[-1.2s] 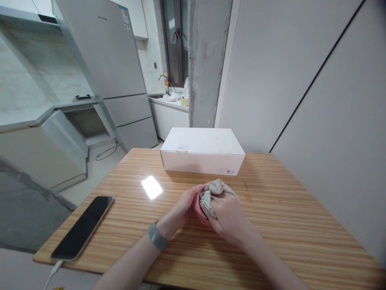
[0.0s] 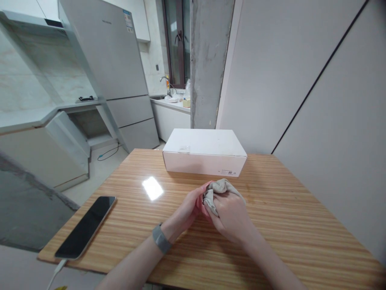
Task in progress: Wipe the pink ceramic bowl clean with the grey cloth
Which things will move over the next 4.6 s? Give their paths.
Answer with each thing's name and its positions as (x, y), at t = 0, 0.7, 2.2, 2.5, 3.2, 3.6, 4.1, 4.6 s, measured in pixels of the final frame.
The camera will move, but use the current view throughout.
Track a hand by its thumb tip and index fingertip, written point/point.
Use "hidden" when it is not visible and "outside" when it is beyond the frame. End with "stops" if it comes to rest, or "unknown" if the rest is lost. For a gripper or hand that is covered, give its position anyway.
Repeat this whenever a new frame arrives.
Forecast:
pink ceramic bowl: (204, 205) (204, 216) (202, 211) (207, 198) (206, 202) (210, 196) (210, 192) (209, 193)
grey cloth: (218, 193) (215, 198) (214, 197) (218, 189) (227, 182) (227, 181) (232, 187) (228, 184)
left hand: (207, 187)/(217, 185) (207, 187)/(214, 195) (206, 185)/(216, 188) (203, 183)/(206, 181) (195, 181)/(203, 186) (197, 182)/(206, 185) stops
right hand: (206, 206)/(207, 207) (206, 213)/(207, 220) (206, 211)/(204, 213) (219, 191)/(212, 197) (232, 181)/(225, 177) (230, 180)/(222, 180) stops

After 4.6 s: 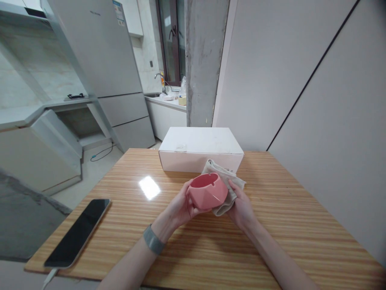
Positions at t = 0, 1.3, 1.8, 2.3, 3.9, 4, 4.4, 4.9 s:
pink ceramic bowl: (207, 192) (209, 194) (211, 203) (207, 188) (211, 193) (211, 195) (211, 203) (213, 198)
left hand: (195, 181)/(206, 182) (196, 181)/(205, 183) (198, 185)/(207, 194) (195, 182)/(198, 181) (196, 182)/(202, 187) (194, 181)/(203, 190) (197, 186)/(204, 192) (199, 187)/(207, 191)

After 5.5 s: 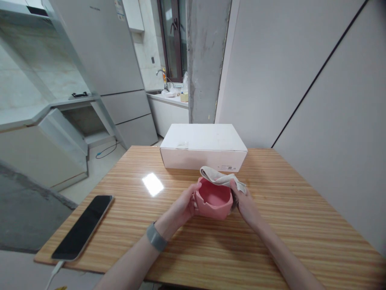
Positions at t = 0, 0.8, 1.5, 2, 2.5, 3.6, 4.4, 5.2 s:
pink ceramic bowl: (214, 200) (215, 200) (217, 207) (212, 190) (212, 200) (214, 205) (214, 202) (214, 197)

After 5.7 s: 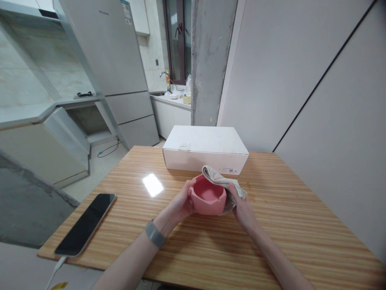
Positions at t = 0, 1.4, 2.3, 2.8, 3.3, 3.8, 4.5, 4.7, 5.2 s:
pink ceramic bowl: (209, 196) (206, 188) (204, 185) (210, 182) (206, 184) (210, 183) (205, 185) (205, 183) (212, 185)
left hand: (197, 180)/(208, 182) (202, 188)/(206, 178) (195, 177)/(201, 178) (195, 179)/(198, 175) (197, 181)/(198, 173) (196, 180)/(196, 170) (204, 186)/(194, 171) (200, 183)/(195, 171) (200, 183)/(202, 172)
right hand: (228, 182)/(218, 180) (228, 180)/(226, 172) (229, 182)/(219, 179) (235, 178)/(224, 175) (233, 180)/(222, 176) (240, 177)/(228, 174) (235, 181)/(224, 177) (236, 180)/(226, 177) (238, 178)/(225, 176)

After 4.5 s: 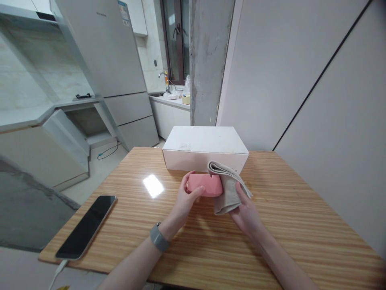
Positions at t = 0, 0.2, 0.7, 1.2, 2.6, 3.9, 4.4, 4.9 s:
pink ceramic bowl: (205, 185) (205, 183) (212, 186) (204, 185) (210, 185) (211, 183) (205, 185) (214, 188)
left hand: (204, 186)/(194, 172) (200, 183)/(195, 171) (200, 184)/(202, 172) (202, 186)/(194, 173) (197, 181)/(198, 171) (199, 181)/(205, 178) (202, 184)/(194, 177) (200, 181)/(203, 176)
right hand: (235, 180)/(224, 177) (236, 180)/(226, 177) (238, 178)/(224, 176) (236, 181)/(225, 178) (239, 178)/(226, 176) (240, 177)/(227, 174) (235, 182)/(225, 179) (242, 175)/(229, 173)

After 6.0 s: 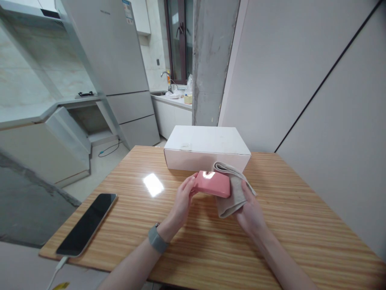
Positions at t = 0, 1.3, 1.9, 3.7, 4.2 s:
pink ceramic bowl: (213, 184) (216, 189) (209, 186) (211, 196) (214, 193)
left hand: (195, 177)/(200, 174) (200, 180)/(203, 175) (199, 180)/(202, 177) (204, 186)/(213, 187) (198, 180)/(216, 190)

